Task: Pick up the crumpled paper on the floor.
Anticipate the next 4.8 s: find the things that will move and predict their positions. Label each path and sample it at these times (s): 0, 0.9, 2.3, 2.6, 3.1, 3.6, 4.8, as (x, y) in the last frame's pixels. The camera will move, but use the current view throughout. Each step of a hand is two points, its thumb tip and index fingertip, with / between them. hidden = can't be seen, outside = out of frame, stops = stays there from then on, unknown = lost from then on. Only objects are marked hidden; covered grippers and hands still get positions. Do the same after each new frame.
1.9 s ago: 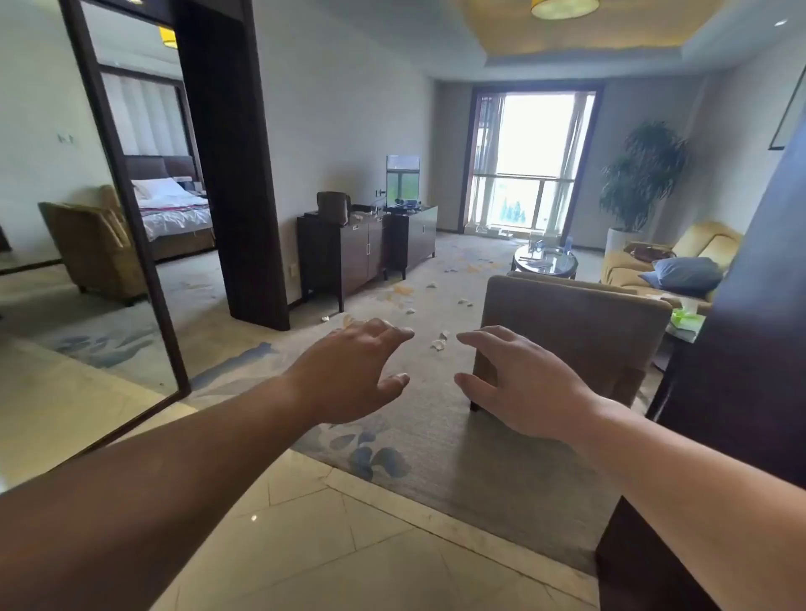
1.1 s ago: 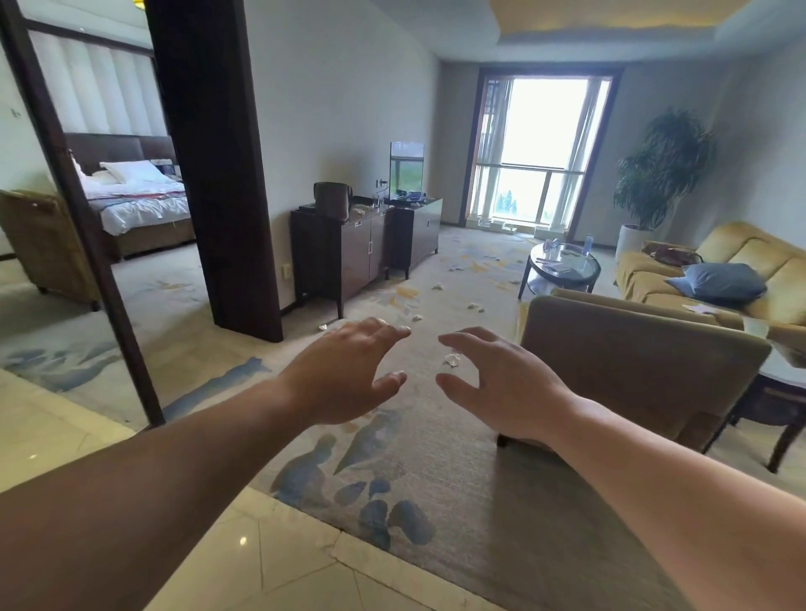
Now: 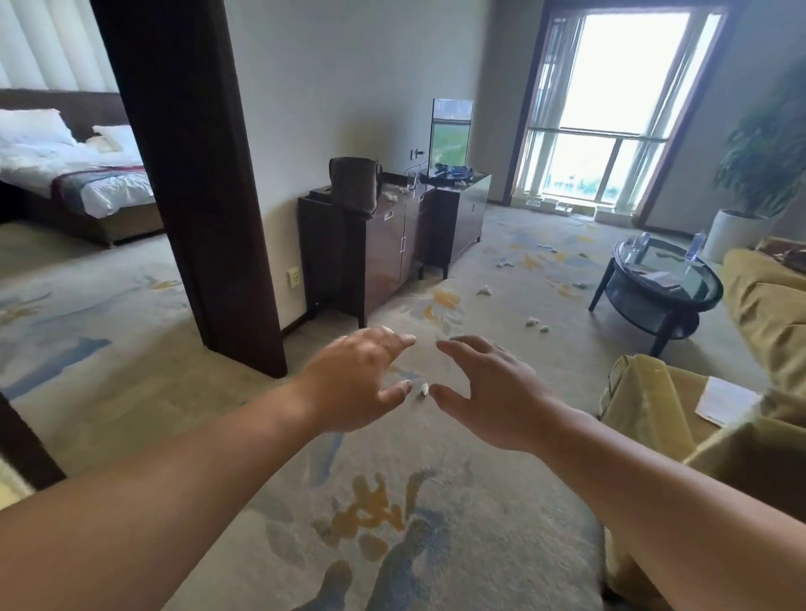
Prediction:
small crumpled white paper: (342, 353) (342, 353) (342, 353) (342, 353) (362, 348) hidden hidden
small crumpled white paper: (423, 391) (423, 391) (423, 391) (423, 391) (423, 391) (423, 391) (481, 336)
left hand: (415, 378)/(417, 327) (376, 234)/(375, 219) (348, 333)/(347, 330) (345, 351)/(346, 346) (362, 347)/(361, 348) (401, 349)/(401, 351) (472, 305)/(472, 309)
right hand: (427, 381)/(434, 328) (383, 232)/(386, 216) (358, 324)/(363, 322) (360, 339)/(364, 337) (375, 344)/(380, 341) (410, 376)/(419, 373) (482, 332)/(482, 331)

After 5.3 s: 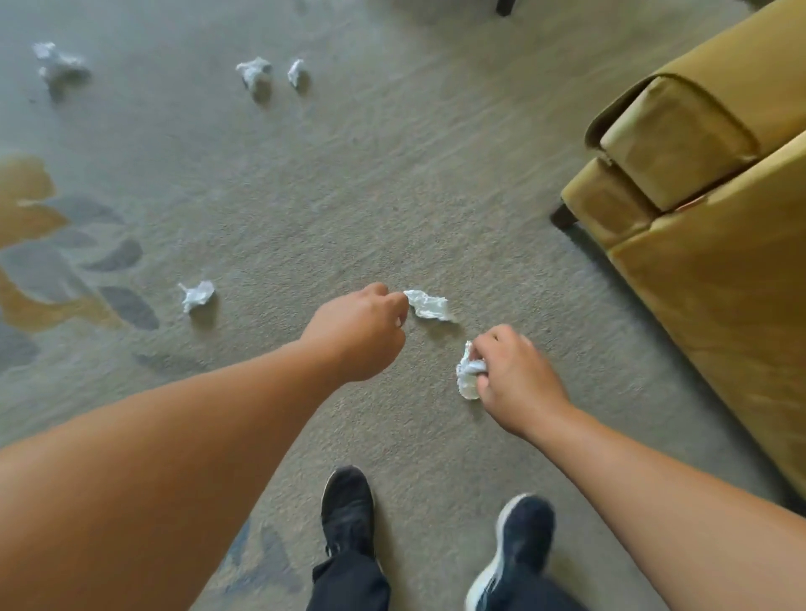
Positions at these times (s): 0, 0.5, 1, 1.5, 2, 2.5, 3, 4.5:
elongated crumpled white paper: (429, 305) (429, 305) (406, 304) (60, 308) hidden hidden hidden hidden
wide crumpled white paper: (467, 382) (467, 382) (436, 310) (177, 269) (112, 242) (188, 310) (130, 236) hidden
crumpled white paper ball: (196, 295) (196, 295) (196, 295) (196, 295) (196, 295) (196, 295) (129, 234) hidden
left hand: (396, 313)/(402, 314) (433, 317)/(438, 321) (397, 301)/(399, 293) (16, 306)/(37, 312) outside (40, 282)/(51, 282) (19, 224)/(33, 225) (247, 53)/(248, 42)
right hand: (481, 368)/(473, 357) (478, 386)/(466, 379) (449, 309)/(440, 293) (200, 252)/(198, 259) (122, 224)/(115, 233) (184, 297)/(178, 311) (137, 213)/(117, 204) (272, 71)/(284, 57)

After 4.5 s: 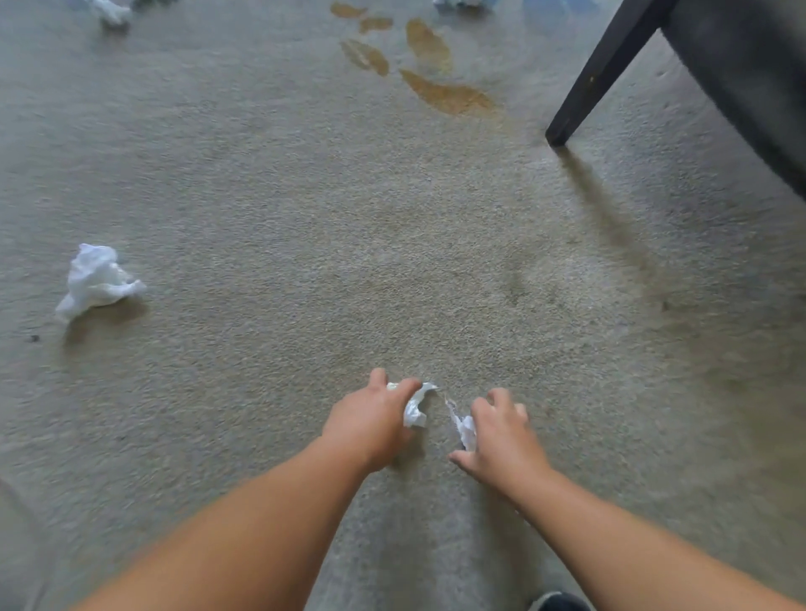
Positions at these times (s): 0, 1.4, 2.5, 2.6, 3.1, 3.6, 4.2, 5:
small crumpled white paper: (465, 428) (65, 180) outside outside outside outside outside outside
crumpled white paper ball: (97, 281) (97, 281) outside outside outside outside hidden hidden
left hand: (413, 421)/(419, 380) outside outside outside outside outside (104, 9)/(119, 22) outside
right hand: (444, 452)/(470, 415) (5, 160)/(31, 160) outside outside outside outside outside outside

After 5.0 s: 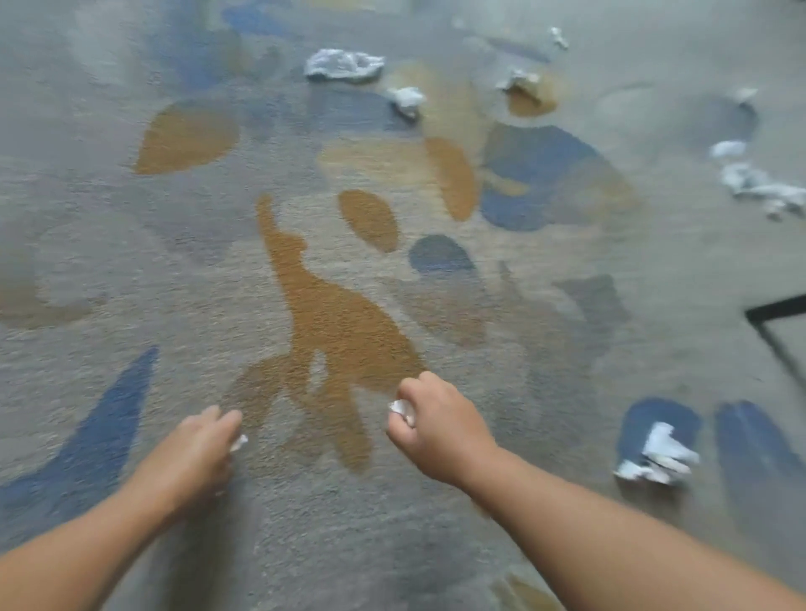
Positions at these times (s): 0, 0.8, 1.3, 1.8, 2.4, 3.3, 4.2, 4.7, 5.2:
twisted crumpled white paper: (238, 442) (401, 380) (400, 367) hidden outside outside hidden hidden hidden
crumpled white paper wad: (659, 457) (652, 454) (658, 415) hidden hidden outside hidden hidden hidden
large crumpled white paper: (759, 183) (759, 183) (759, 183) (759, 183) (759, 183) (759, 183) (759, 183) (744, 172) (710, 176)
left hand: (232, 443)/(234, 441) (402, 379)/(408, 379) (407, 362)/(399, 378) unknown
right hand: (392, 406)/(407, 411) (624, 473)/(661, 443) (656, 418)/(635, 389) unknown

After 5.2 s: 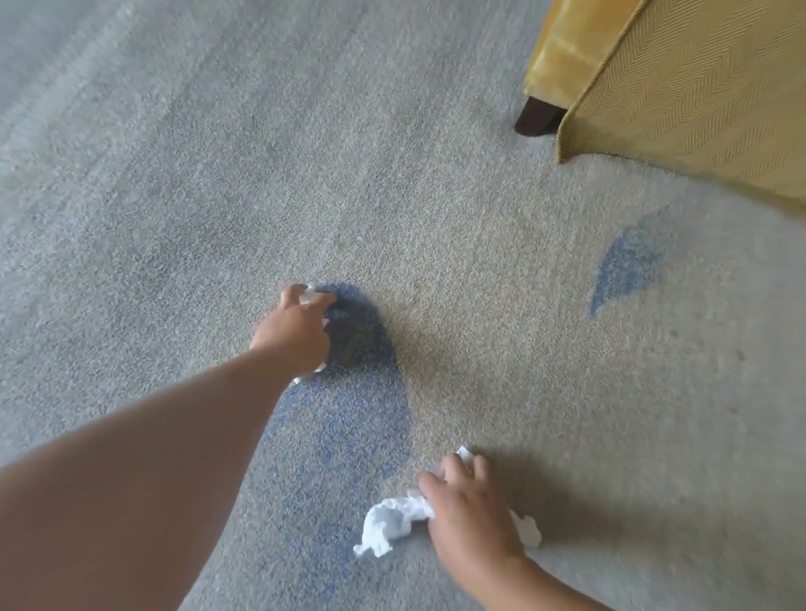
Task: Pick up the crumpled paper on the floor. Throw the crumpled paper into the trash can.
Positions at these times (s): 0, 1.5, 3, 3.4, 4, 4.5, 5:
large crumpled white paper: (409, 517) (406, 550) hidden hidden hidden hidden hidden
small crumpled white paper: (311, 297) (123, 501) hidden hidden hidden hidden hidden
left hand: (307, 333)/(331, 289) (134, 428)/(125, 438) unknown
right hand: (445, 534)/(432, 512) (412, 569)/(394, 537) unknown

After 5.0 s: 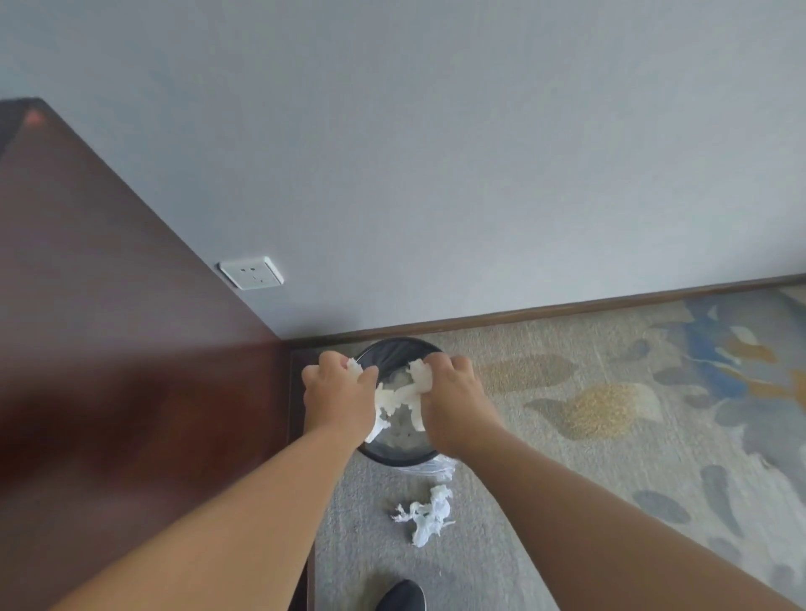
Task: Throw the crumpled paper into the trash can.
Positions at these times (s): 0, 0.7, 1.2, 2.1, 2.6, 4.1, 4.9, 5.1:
left hand: (370, 364)/(350, 365) (428, 392)/(406, 368) outside unknown
right hand: (423, 393)/(424, 357) (517, 429)/(531, 391) unknown

